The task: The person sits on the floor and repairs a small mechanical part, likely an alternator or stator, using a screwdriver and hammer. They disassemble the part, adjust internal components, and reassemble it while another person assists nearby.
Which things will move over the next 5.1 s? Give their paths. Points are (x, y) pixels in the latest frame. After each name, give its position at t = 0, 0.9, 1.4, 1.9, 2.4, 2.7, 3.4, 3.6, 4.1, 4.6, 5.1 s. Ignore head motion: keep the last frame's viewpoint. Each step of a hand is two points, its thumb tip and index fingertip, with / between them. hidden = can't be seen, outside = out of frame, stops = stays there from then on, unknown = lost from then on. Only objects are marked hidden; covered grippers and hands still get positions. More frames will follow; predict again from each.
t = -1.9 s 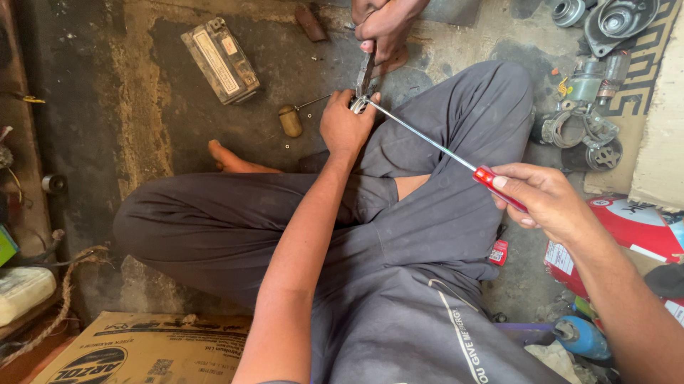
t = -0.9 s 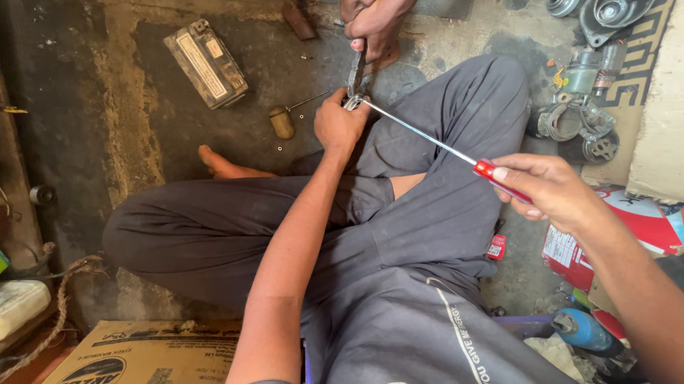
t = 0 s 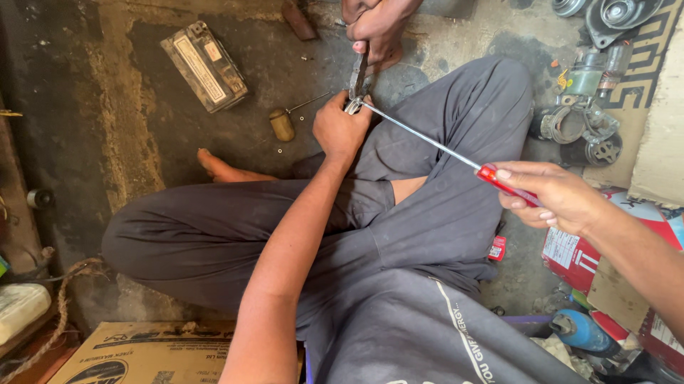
red-handled screwdriver: (455, 155) (453, 157) (459, 150) (461, 141) (461, 142) (459, 134) (454, 155) (459, 148) (517, 128) (515, 60) hidden
round chrome horn with grille: (353, 107) (352, 105) (351, 106) (351, 105) (350, 106) (348, 103) (349, 105) (350, 105) (349, 108) (350, 107) (349, 93)
right hand: (503, 174)/(480, 174) (497, 173)/(474, 186) (496, 157)/(488, 184) (497, 146)/(494, 175) (495, 145)/(495, 175) (490, 143)/(492, 156) (493, 192)/(492, 168) (500, 184)/(497, 162) (541, 163)/(543, 132) (548, 106)/(560, 85) (526, 84)/(531, 73)

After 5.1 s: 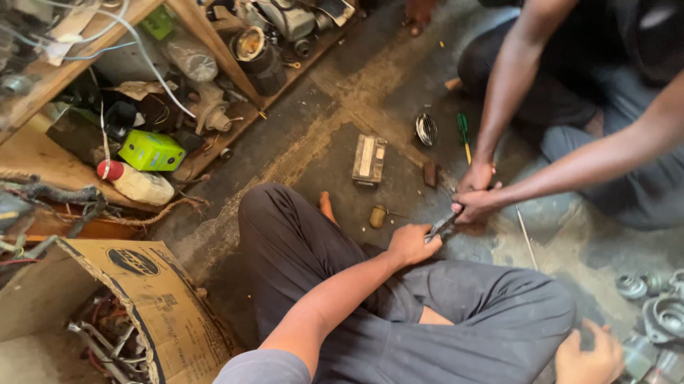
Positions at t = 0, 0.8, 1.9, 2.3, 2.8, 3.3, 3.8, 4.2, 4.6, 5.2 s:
round chrome horn with grille: (430, 237) (441, 238) (447, 237) (435, 249) (386, 214) (349, 204) (359, 203) (352, 185) (366, 182) (360, 180)
small motorcycle battery: (369, 160) (369, 160) (369, 160) (369, 160) (369, 160) (369, 160) (392, 186) stops
left hand: (439, 239)/(430, 239) (447, 243)/(440, 242) (433, 213)/(451, 219) (415, 223)/(457, 220) (375, 200)/(392, 189) (353, 189)/(354, 185) (361, 196)/(361, 192) (345, 170)/(359, 181) (363, 170)/(364, 167) (365, 174)/(360, 162)
right hand: (576, 333)/(583, 326) (559, 350)/(569, 339) (560, 355)/(574, 343) (560, 358)/(575, 345) (545, 337)/(559, 325) (370, 188)/(367, 134) (381, 215)/(415, 177) stops

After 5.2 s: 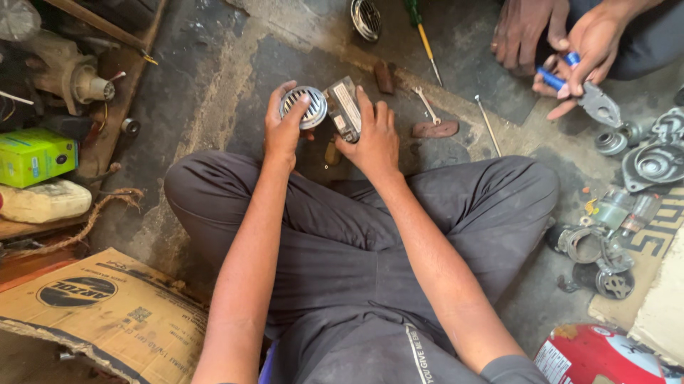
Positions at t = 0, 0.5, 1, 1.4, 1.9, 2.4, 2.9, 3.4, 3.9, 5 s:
round chrome horn with grille: (302, 108) (301, 106) (296, 105) (287, 97) (338, 137) (413, 249) (379, 237) (363, 235) (361, 232) (318, 98)
small motorcycle battery: (345, 109) (345, 107) (336, 89) (274, 33) stops
left hand: (305, 99)/(295, 84) (305, 96)/(295, 91) (294, 94)/(295, 95) (277, 88)/(283, 86) (353, 149)/(343, 114) (423, 272)/(438, 246) (390, 243)/(370, 243) (380, 234)/(349, 251) (380, 232)/(341, 232) (322, 84)/(324, 71)
right hand: (339, 140)/(361, 86) (336, 136)/(362, 86) (323, 115)/(356, 71) (309, 83)/(328, 38) (493, 223)/(530, 195) (494, 241)/(530, 223) (494, 240)/(528, 221) (495, 240)/(528, 220) (494, 240)/(528, 221) (496, 223)/(524, 209)

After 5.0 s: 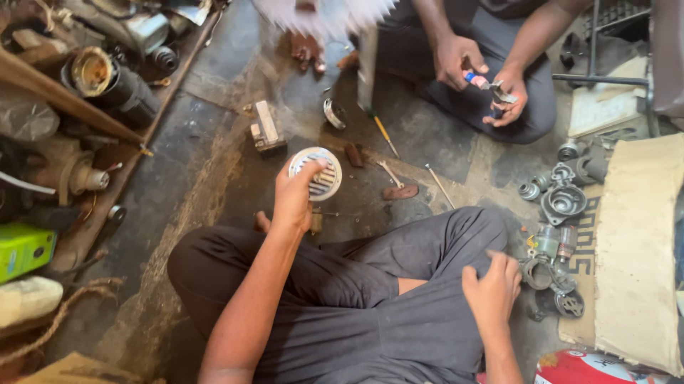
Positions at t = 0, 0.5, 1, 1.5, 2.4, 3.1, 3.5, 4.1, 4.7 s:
round chrome horn with grille: (315, 174) (294, 170) (322, 204) (312, 197) (315, 191) (310, 192) (304, 189) (314, 185) (321, 174)
large toothed sprocket: hidden (365, 127) (382, 175) stops
left hand: (319, 163)/(319, 153) (287, 156)/(293, 154) (314, 187)/(326, 195) (304, 181)/(321, 192) (323, 191)/(315, 170) (316, 190)/(312, 176) (311, 184)/(305, 167) (322, 184)/(315, 163) (335, 158)/(330, 143)
right hand: (470, 265)/(488, 250) (403, 142)/(417, 128) (399, 197)/(421, 190) (395, 201)/(420, 194) (396, 200)/(422, 193) (513, 286)/(522, 277) (487, 307)/(494, 292) (503, 293)/(509, 280) (320, 198)/(318, 166)

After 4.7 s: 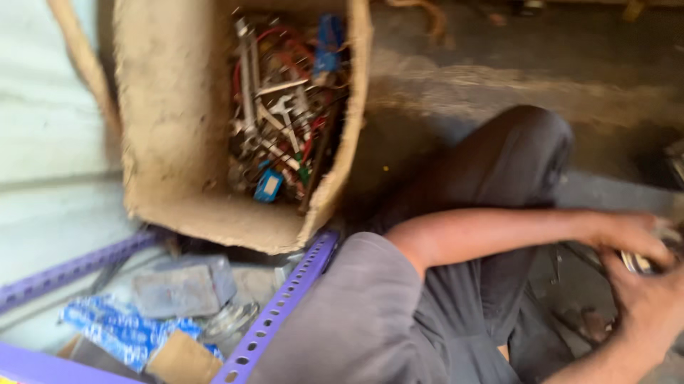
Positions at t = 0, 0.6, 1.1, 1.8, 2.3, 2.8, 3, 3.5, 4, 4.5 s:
round chrome horn with grille: (648, 252) (669, 255) (661, 249) (666, 254) (665, 252) (675, 261) outside outside (607, 247) (609, 246)
wooden-handled hammer: (322, 155) (322, 155) (322, 155) hidden hidden (548, 267) (493, 341) (408, 272) stops
left hand: outside outside/(672, 221) (333, 27)/(327, 32) (330, 69)/(322, 65) (305, 35)/(293, 16) outside outside/(599, 377) (537, 344)/(547, 328) (635, 237)/(615, 247) (637, 238)/(618, 244)
right hand: (601, 250)/(661, 249) (636, 262)/(677, 248) (627, 254)/(679, 241) (629, 253)/outside (624, 254)/outside (632, 259)/outside (674, 280)/outside (569, 362)/outside (478, 354)/(521, 352) (432, 326)/(470, 321)

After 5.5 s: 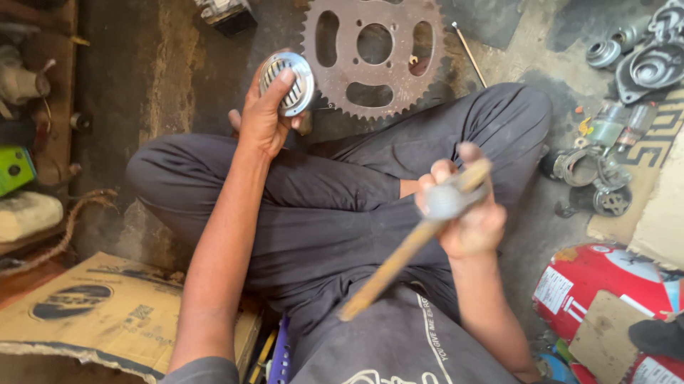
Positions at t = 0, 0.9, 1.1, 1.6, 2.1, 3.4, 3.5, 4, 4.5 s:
wooden-handled hammer: (415, 243) (328, 126) (332, 125) (323, 129) (331, 120) (329, 118) (327, 113) (343, 106) (354, 101)
left hand: (288, 74)/(288, 55) (297, 69)/(293, 52) (296, 68)/(294, 54) (298, 68)/(294, 53) (299, 68)/(297, 54) (298, 60)/(294, 49) stops
right hand: (477, 216)/(458, 165) (324, 117)/(333, 76) (331, 113)/(341, 73) (325, 112)/(327, 70) (341, 111)/(355, 68) (329, 104)/(340, 66) (334, 103)/(348, 63) (355, 106)/(373, 59) (351, 106)/(364, 70)

